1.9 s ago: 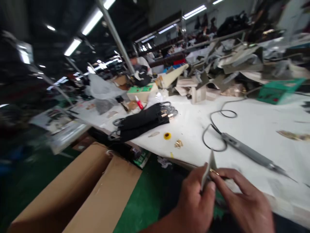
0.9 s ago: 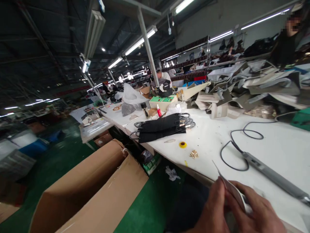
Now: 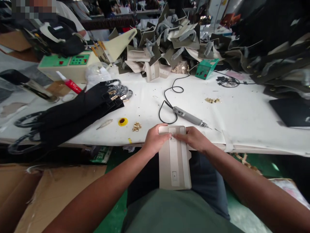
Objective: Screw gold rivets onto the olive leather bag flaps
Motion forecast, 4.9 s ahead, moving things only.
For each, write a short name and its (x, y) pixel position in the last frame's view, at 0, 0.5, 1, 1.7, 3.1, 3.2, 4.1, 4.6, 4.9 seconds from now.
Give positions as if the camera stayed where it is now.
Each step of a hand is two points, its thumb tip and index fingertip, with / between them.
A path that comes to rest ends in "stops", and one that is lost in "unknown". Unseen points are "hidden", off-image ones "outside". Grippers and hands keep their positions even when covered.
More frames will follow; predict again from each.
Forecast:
olive leather bag flap with beige lining: (174, 159) (177, 160) (176, 159) (172, 156) (174, 149) (174, 149) (175, 145) stops
left hand: (171, 134)/(167, 126) (171, 134)/(170, 127) (171, 134)/(171, 126) (171, 134)/(172, 130) stops
right hand: (174, 136)/(178, 141) (175, 134)/(179, 136) (175, 134)/(179, 136) (172, 132)/(175, 133) (226, 107)/(223, 106) (224, 108)/(221, 108) (223, 108)/(221, 108) (221, 107)/(218, 109) (221, 110)/(219, 110)

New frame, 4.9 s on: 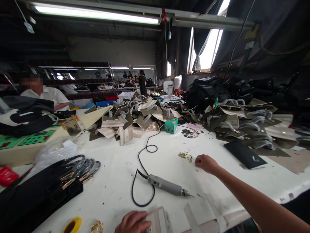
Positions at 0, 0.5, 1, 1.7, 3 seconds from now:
right hand: (199, 165)/(197, 166) (201, 166)/(199, 164) (201, 170)/(199, 171) (200, 169)/(202, 171) (198, 163)/(197, 161)

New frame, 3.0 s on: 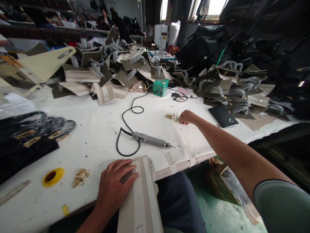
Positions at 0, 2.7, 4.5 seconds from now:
olive leather bag flap with beige lining: (139, 199) (140, 215) (142, 220)
gray electric screwdriver: (151, 140) hidden (146, 149)
left hand: (134, 173)/(135, 167) (139, 180)/(135, 174) (140, 180)/(136, 173)

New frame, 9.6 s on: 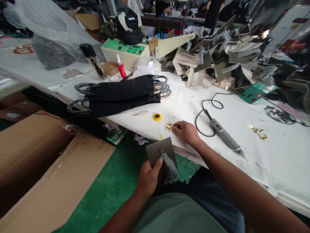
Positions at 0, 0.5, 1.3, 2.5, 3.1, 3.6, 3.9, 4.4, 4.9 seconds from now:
olive leather bag flap with beige lining: (162, 159) (164, 155) (190, 157) (211, 163) (216, 180) (207, 174) (204, 173) stops
gold rivet: hidden (175, 141) (200, 157) hidden hidden hidden hidden hidden hidden
gold rivet screw cap: hidden hidden hidden hidden (213, 201) (203, 193) (201, 191) (199, 190) (199, 189)
left hand: (163, 158)/(164, 156) (165, 156)/(166, 153) (195, 168)/(195, 163) (211, 190)/(208, 157) (217, 154)/(203, 132) (212, 153)/(207, 138) (209, 150)/(206, 139) (206, 151)/(206, 140) (206, 150)/(205, 139)
right hand: (173, 128)/(173, 128) (176, 141)/(176, 142) (201, 161)/(199, 161) (214, 180)/(213, 167) (228, 158)/(218, 155) (219, 154)/(219, 159) (214, 152)/(219, 158) (211, 153)/(215, 157) (214, 150)/(211, 148)

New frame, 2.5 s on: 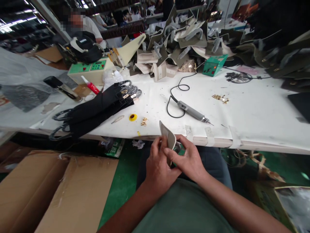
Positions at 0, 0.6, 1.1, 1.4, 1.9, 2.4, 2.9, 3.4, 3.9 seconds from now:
olive leather bag flap with beige lining: (168, 138) (178, 151) (175, 150) (175, 150) (177, 151) (177, 152) (175, 151) (176, 148) (177, 143)
gold rivet screw cap: hidden (176, 167) (173, 166) (174, 164) (176, 165) (176, 164) (174, 162) (175, 161) hidden
left hand: (178, 160)/(165, 135) (174, 130)/(165, 116) (177, 131)/(173, 121) (177, 130)/(175, 122) (176, 131)/(176, 123) (177, 130)/(176, 122) (178, 129)/(179, 128) stops
right hand: (166, 150)/(167, 141) (181, 130)/(177, 131) (179, 129)/(183, 134) (179, 129)/(184, 133) (181, 131)/(184, 133) (183, 128)/(182, 128) (182, 128)/(181, 127) (181, 126)/(180, 124) (232, 99)/(229, 98)

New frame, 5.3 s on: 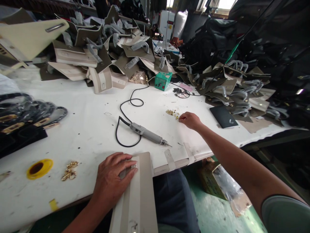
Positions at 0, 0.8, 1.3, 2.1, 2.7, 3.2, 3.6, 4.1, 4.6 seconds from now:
olive leather bag flap with beige lining: (136, 195) (135, 196) (135, 196) (135, 197) (135, 201) (134, 204) (134, 212) (136, 213) (136, 218)
right hand: (180, 120)/(179, 121) (179, 119)/(179, 120) (179, 121)/(178, 121) (184, 122)/(186, 124) (184, 121)/(183, 124) (184, 121)/(184, 122) (184, 119)/(185, 121) (144, 161)/(147, 163) (136, 169)/(137, 172)

